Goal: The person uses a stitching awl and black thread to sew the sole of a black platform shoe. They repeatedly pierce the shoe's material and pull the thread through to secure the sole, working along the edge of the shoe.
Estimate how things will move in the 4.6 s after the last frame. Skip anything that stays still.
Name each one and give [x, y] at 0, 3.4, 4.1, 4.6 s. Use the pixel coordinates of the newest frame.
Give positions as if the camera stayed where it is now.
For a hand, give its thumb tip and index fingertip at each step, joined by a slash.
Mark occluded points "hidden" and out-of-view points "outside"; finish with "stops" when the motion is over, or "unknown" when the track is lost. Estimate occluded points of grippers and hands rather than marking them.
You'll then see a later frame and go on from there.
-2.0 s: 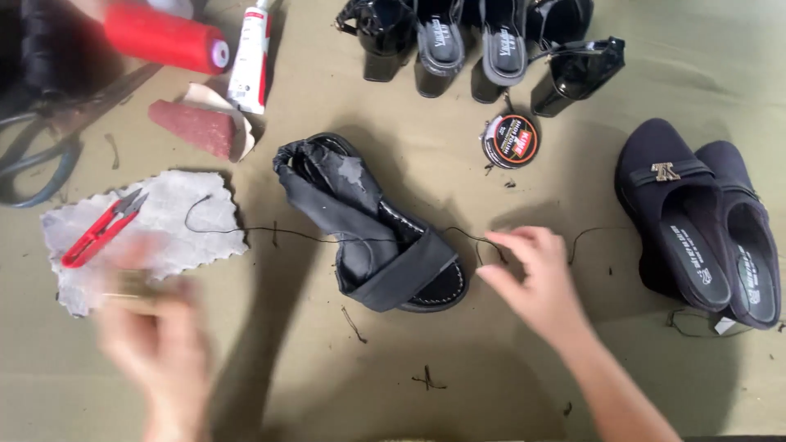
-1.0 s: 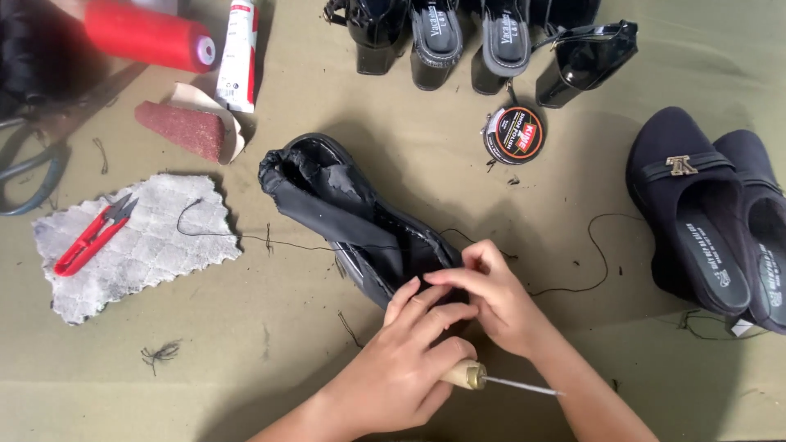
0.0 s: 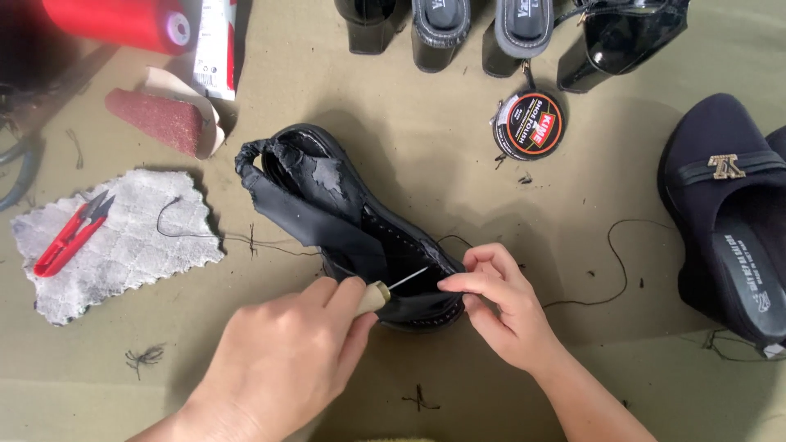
black platform sandal: [350, 231] [334, 230] [373, 216] [350, 201]
wooden-handled stitching awl: [375, 295] hidden [384, 289] [359, 291]
right hand: [473, 292]/[444, 288] [416, 316]/[437, 277] [420, 311]/[449, 239] [406, 322]/[426, 245]

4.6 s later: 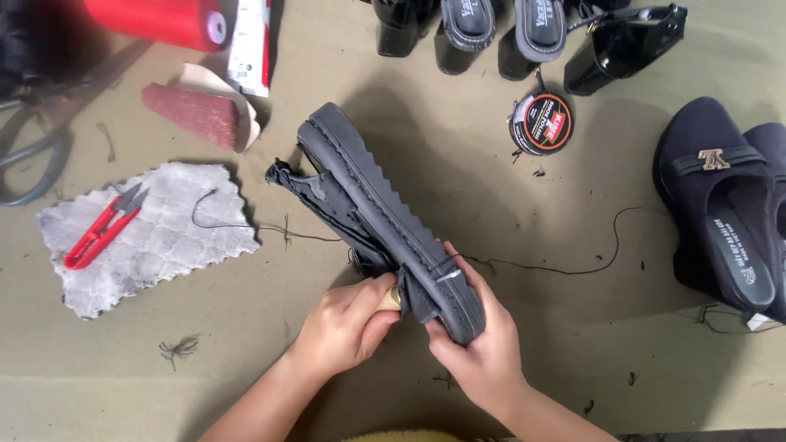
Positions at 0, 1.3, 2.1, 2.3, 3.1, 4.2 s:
black platform sandal: [375, 223] [338, 218] [350, 222] stops
wooden-handled stitching awl: [391, 298] [373, 276] [376, 277] [373, 280] [372, 281] [383, 276]
long black thread: [528, 266] [528, 228] [454, 202] [438, 223] [421, 248] [538, 273]
left hand: [391, 317]/[393, 280] [367, 293]/[373, 274] [369, 296]/[376, 277] [369, 296]/[374, 279] [371, 297]/[374, 279] [380, 297]/[380, 281]
right hand: [433, 325]/[449, 256] [630, 226]/[630, 235] [528, 142]/[517, 138] [457, 198]/[445, 188] [430, 244]/[437, 210] [428, 275]/[452, 242]

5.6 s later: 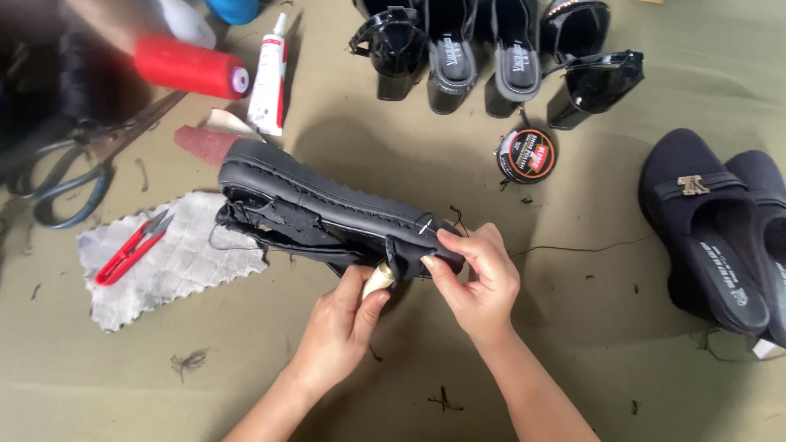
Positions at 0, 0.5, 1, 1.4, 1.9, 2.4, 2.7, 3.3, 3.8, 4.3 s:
black platform sandal: [341, 215] [341, 214] [339, 213] [345, 208] [343, 201] [341, 203] [338, 207] [339, 206] [342, 208] [343, 198]
left hand: [382, 294]/[377, 287] [381, 297]/[364, 282] [377, 300]/[368, 285] [373, 303]/[363, 283] [374, 289]/[361, 269] [373, 292]/[370, 279] [377, 287]/[381, 286] [370, 296]/[368, 279] [375, 296]/[377, 287] [368, 299]/[377, 295]
right hand: [429, 254]/[442, 240] [425, 254]/[440, 240] [425, 256]/[440, 240] [429, 265]/[440, 232] [423, 282]/[435, 242] [422, 266]/[437, 228] [420, 254]/[443, 216] [419, 261]/[443, 225] [429, 249]/[454, 213] [433, 240]/[453, 211]

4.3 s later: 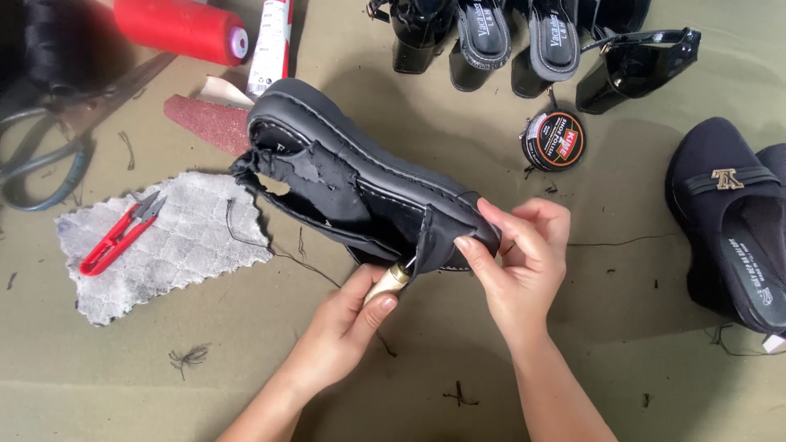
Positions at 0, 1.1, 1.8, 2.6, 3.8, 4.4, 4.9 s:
black platform sandal: [362, 187] [384, 211] [384, 224] [385, 252] [367, 232] stops
wooden-handled stitching awl: [394, 279] [363, 261] [383, 275] [419, 349] [445, 256] [448, 217] [462, 224]
long black thread: [583, 244] [583, 244] [583, 244] [583, 244] [492, 248] [485, 251] [493, 252]
left hand: [389, 298]/[395, 291] [370, 278]/[371, 268] [395, 290]/[385, 292] [411, 355]/[442, 327] [438, 277]/[439, 252] [475, 262]/[465, 252] [485, 268]/[479, 253]
right hand: [461, 236]/[486, 205] [434, 267]/[426, 230] [489, 270]/[470, 284] [511, 253]/[490, 294] [485, 275]/[495, 277] [475, 278]/[480, 271] [470, 269]/[487, 271]

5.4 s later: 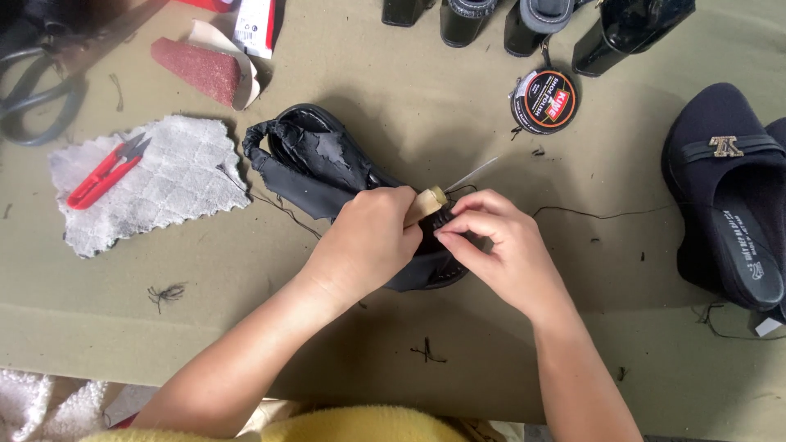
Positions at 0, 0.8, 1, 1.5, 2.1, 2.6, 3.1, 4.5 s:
black platform sandal: [338, 178] [353, 179] [354, 177] [358, 184] [354, 174] [356, 175] [355, 175] [377, 201]
wooden-handled stitching awl: [429, 201] [435, 218] [438, 217] [439, 226] [433, 217] [430, 224] [429, 221] hidden
long black thread: [457, 196] [470, 206] [471, 207] [472, 209] [476, 213] [475, 212] [474, 209] [485, 206]
left hand: [406, 221]/[404, 229] [424, 236]/[410, 230] [421, 236]/[408, 230] [422, 244]/[408, 231] [422, 239]/[407, 236] [408, 241]/[401, 230] [409, 241]/[404, 228] [285, 94]/[301, 44]
right hand: [446, 238]/[446, 239] [458, 259]/[446, 256] [463, 274]/[448, 256] [463, 275]/[446, 260] [460, 280]/[445, 263] [458, 279]/[442, 257] [458, 276]/[444, 256] [465, 270]/[439, 248]

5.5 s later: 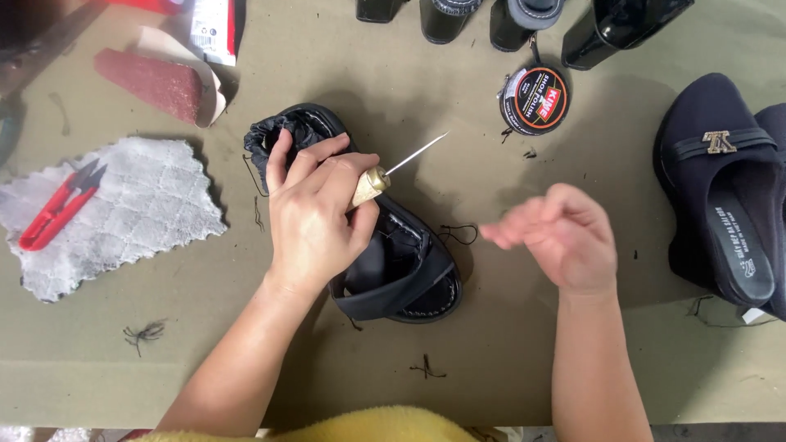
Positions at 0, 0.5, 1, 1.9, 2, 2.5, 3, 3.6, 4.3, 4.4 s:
black platform sandal: [381, 239] [382, 241] [378, 244] [385, 234] [389, 238] [388, 253] [383, 260] stops
wooden-handled stitching awl: [372, 183] [379, 184] [391, 196] [400, 203] stops
long black thread: [462, 233] [576, 242] [494, 221] [490, 209] [493, 208] [549, 211] [527, 234] [479, 246] [468, 241] [470, 241]
left hand: [352, 193]/[369, 172] [357, 189]/[378, 164] [410, 198]/[376, 201] [420, 199]/[392, 189] [418, 199]/[389, 191] [410, 204]/[378, 210] [412, 205]/[378, 211] [406, 203]/[376, 210] stops
right hand: [548, 228]/[543, 230] [459, 246]/[448, 228] [502, 211]/[498, 219] [543, 155]/[539, 165] [545, 156]/[540, 162] [736, 176]/[723, 183] [576, 245]/[574, 241] [469, 244]/[472, 255] [471, 257]/[476, 246] [473, 253]/[474, 242]

